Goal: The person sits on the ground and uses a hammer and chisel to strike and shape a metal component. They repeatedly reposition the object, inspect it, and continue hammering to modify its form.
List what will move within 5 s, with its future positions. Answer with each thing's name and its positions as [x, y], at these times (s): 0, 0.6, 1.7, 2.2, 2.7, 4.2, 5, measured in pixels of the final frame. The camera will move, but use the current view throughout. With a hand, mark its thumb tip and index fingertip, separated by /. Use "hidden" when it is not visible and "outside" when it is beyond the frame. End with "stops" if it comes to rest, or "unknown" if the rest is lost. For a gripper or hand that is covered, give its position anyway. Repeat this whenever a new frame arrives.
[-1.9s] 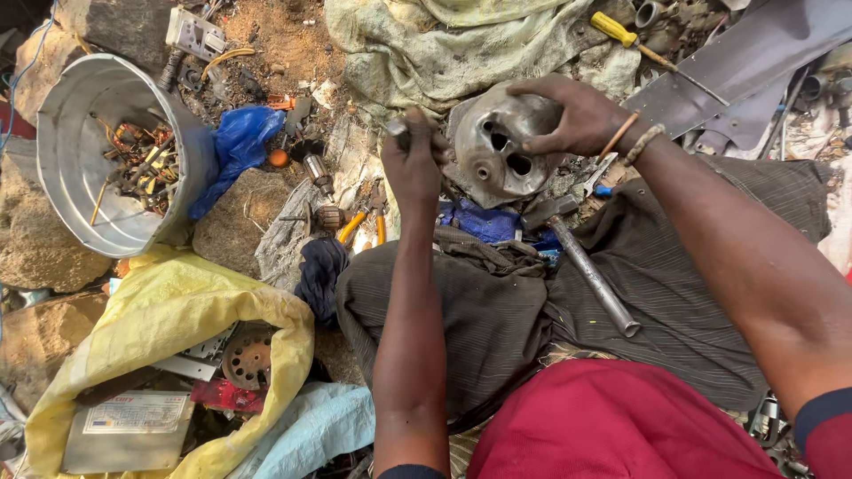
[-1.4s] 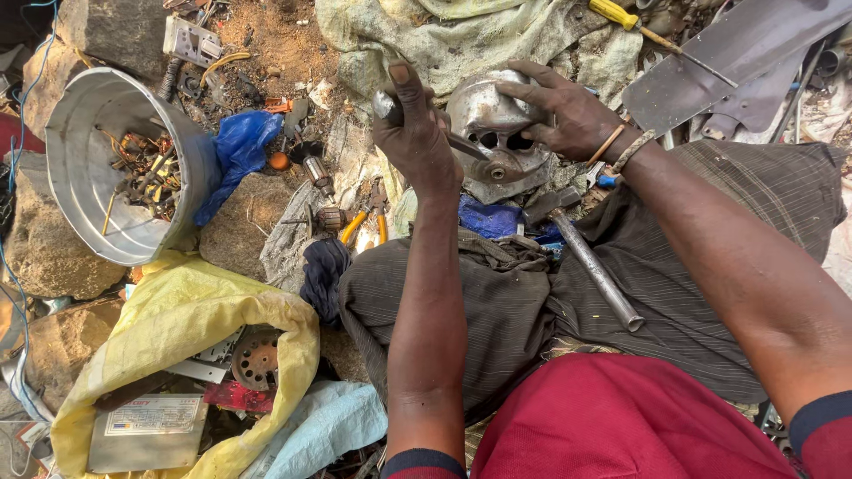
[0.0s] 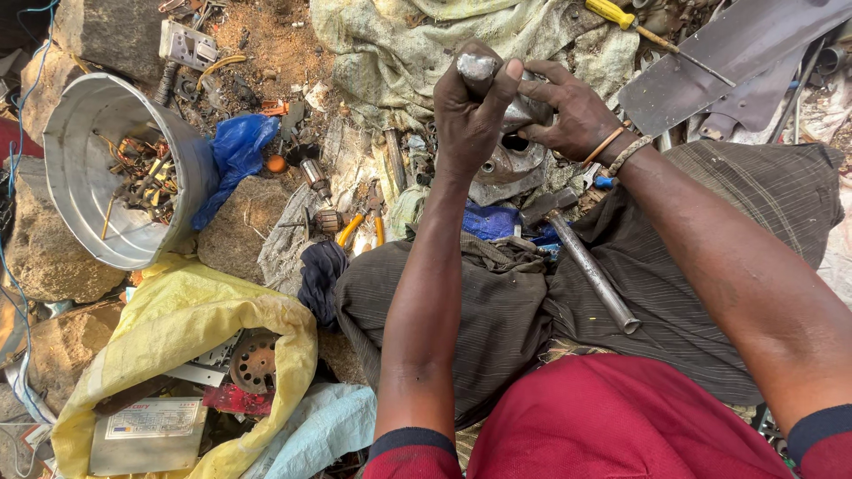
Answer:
dome-shaped metal housing with holes: [509, 140] [508, 128] [500, 125] stops
thick steel chisel: [479, 82] [459, 90] [521, 55] [530, 49] [531, 112] [554, 66] [516, 80]
hammer with steel pipe handle: [586, 263] [586, 263] [649, 180] outside [711, 41] hidden outside
left hand: [511, 68]/[501, 88] [486, 79]/[496, 87] [545, 63]/[531, 70] [552, 58]/[539, 55] [545, 76]/[543, 69] [566, 85]/[552, 71] [534, 94]/[524, 67]
right hand: [519, 140]/[510, 85] [522, 138]/[508, 79] [634, 195]/[658, 130] [657, 29]/outside [654, 92]/[689, 57] unknown

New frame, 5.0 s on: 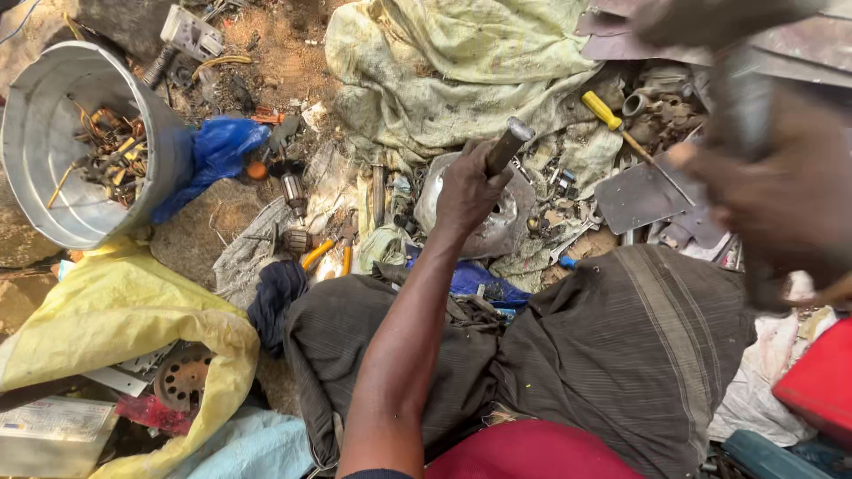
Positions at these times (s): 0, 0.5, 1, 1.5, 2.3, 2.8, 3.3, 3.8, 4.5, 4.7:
dome-shaped metal housing with holes: [482, 206] [482, 206] [482, 206] [482, 206] [499, 190] [480, 204] [462, 197] stops
thick steel chisel: [501, 154] [504, 153] [489, 164] [436, 147] [485, 121] [472, 114] [488, 142] [504, 148] [513, 136] [517, 136]
hammer with steel pipe handle: [739, 113] [738, 122] [629, 184] [535, 329] [525, 342] [525, 342] [516, 318] [585, 306] [790, 94] [792, 163]
left hand: [515, 171]/[510, 145] [506, 170]/[496, 155] [502, 168]/[491, 151] [472, 138]/[468, 151] [536, 126]/[530, 130] [508, 103]/[489, 135] [522, 147]/[493, 168] [520, 161]/[507, 153] [530, 148]/[516, 149] [533, 149]/[519, 150]
right hand: [652, 173]/[673, 168] [639, 201]/[661, 199] [580, 210]/[604, 211] [513, 313]/[512, 312] [480, 223]/[536, 169] [458, 237]/[524, 188] [501, 356]/[510, 309] [562, 290]/[567, 269] [699, 159]/[761, 93] [721, 129]/[782, 81]

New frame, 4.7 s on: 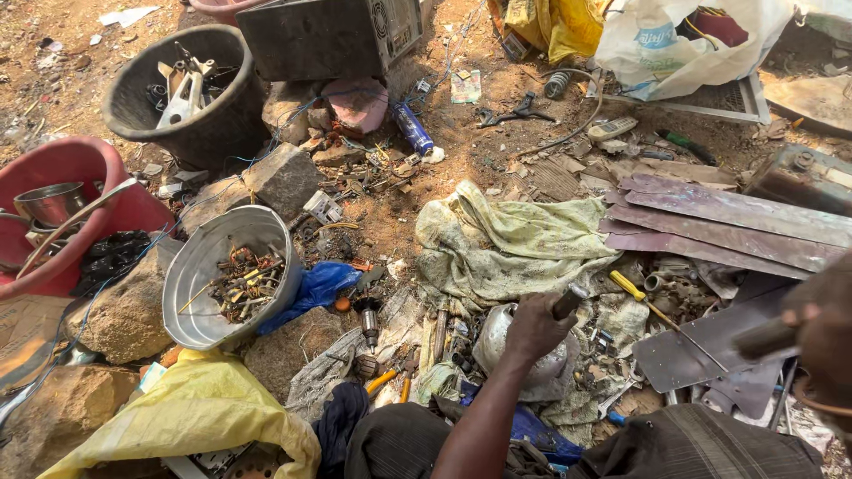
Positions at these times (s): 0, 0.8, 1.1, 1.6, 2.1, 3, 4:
thick steel chisel: [562, 306] [532, 311] [516, 308] [530, 312] [545, 309] stops
hammer with steel pipe handle: [785, 333] outside outside stops
long screwdriver with green handle: [781, 397] [781, 397] [781, 397] [812, 444] outside hidden hidden
left hand: [576, 317]/[564, 318] [541, 311]/[523, 317] [516, 302]/[507, 310] [528, 307]/[513, 313] [547, 307]/[536, 314] [566, 316]/[554, 320] [567, 312]/[542, 315]
right hand: [725, 306]/[758, 278] outside outside [749, 457]/[748, 450] outside [564, 181]/[573, 156] outside

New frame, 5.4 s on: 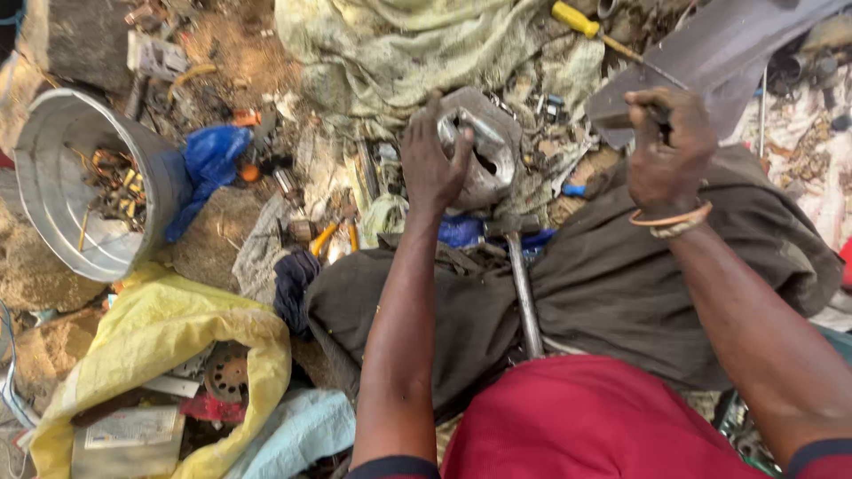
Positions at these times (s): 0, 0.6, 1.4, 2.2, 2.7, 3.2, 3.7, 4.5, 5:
dome-shaped metal housing with holes: [475, 160] [453, 188] [473, 147] [474, 144] [465, 147] [488, 139] [511, 137] [502, 109] [472, 166]
thick steel chisel: [636, 117] [557, 156] [543, 155] stops
hammer with steel pipe handle: [522, 285] [522, 285] [561, 256] [705, 107] [516, 202] [518, 197] [542, 210] [527, 193] [488, 194]
left hand: [467, 133]/[439, 99] [445, 172]/[413, 146] [455, 116]/[443, 104] [447, 113]/[445, 102] [445, 118]/[442, 113] [489, 112]/[478, 90] [508, 110]/[499, 90] [388, 183]/[386, 169] [370, 190]/[378, 173]
right hand: [632, 101]/[636, 98] [556, 205]/[537, 202] [561, 266]/[567, 228] [644, 169]/[657, 171] [521, 249]/[528, 237] [506, 231]/[521, 236] [534, 236]/[546, 233] [525, 226]/[547, 226] [496, 240]/[511, 233]

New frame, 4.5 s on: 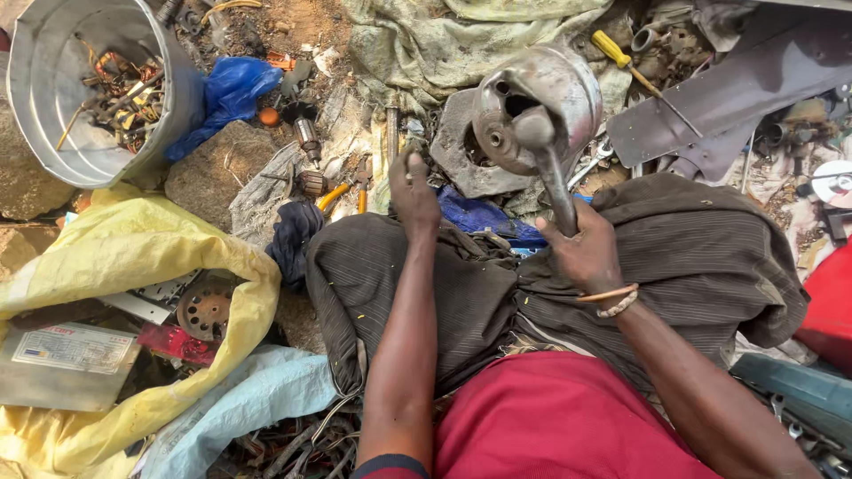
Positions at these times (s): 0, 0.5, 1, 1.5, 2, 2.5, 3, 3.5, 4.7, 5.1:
dome-shaped metal housing with holes: [539, 109] [507, 150] [507, 150] [563, 152] [460, 139] [373, 124] [371, 129] [378, 151] [453, 144] [467, 154]
hammer with steel pipe handle: [555, 184] [534, 167] [512, 257] [484, 265] stops
left hand: [412, 157]/[409, 147] [391, 161]/[397, 151] [426, 155]/[432, 151] [556, 128]/[516, 121] [389, 131]/[428, 107] [343, 106]/[382, 85] [357, 110]/[402, 89] [357, 135]/[414, 103] [351, 131]/[379, 132] [385, 117]/[402, 121]
right hand: [536, 223]/[556, 227] [513, 225]/[528, 222] [493, 282]/[504, 282] [617, 153]/[584, 166] [544, 130]/[506, 128] [410, 194]/[401, 149] [395, 168]/[414, 64] [386, 195]/[418, 96] [468, 154]/[502, 93] [503, 146]/[520, 106]

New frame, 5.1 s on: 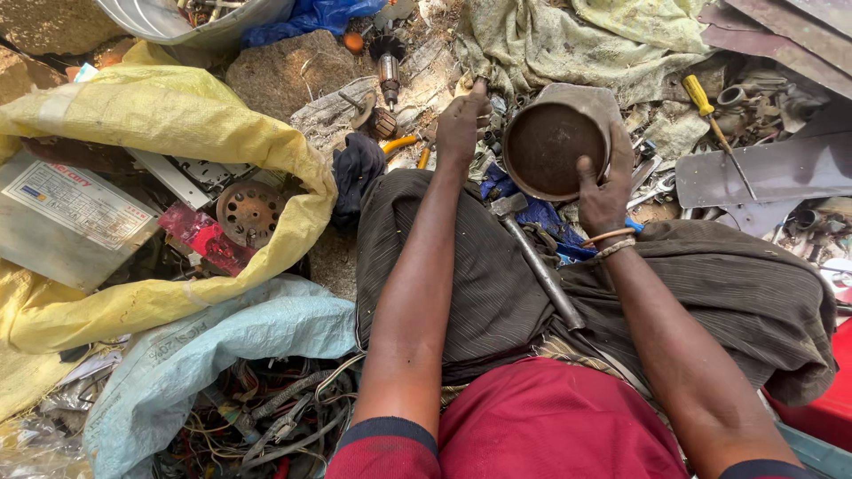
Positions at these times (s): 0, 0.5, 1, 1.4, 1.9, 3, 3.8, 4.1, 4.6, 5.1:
dome-shaped metal housing with holes: [559, 146] [614, 4] [554, 6] [496, 8] [534, 50] [551, 137] [576, 133] [563, 151] [553, 145] [566, 144]
thick steel chisel: [644, 173] [644, 173] [644, 173] [644, 173] [644, 173] [644, 173] [629, 186] [630, 181] [627, 174] [696, 171]
left hand: [482, 87]/[488, 99] outside unknown
right hand: [584, 154]/[613, 121] [812, 31]/[744, 4] [756, 56]/[736, 24] [639, 82]/[675, 26] [659, 112]/[745, 41] [556, 184]/[595, 146] [602, 192]/[619, 199] [595, 199]/[626, 196] [602, 208]/[625, 195] [710, 176]/[736, 163]

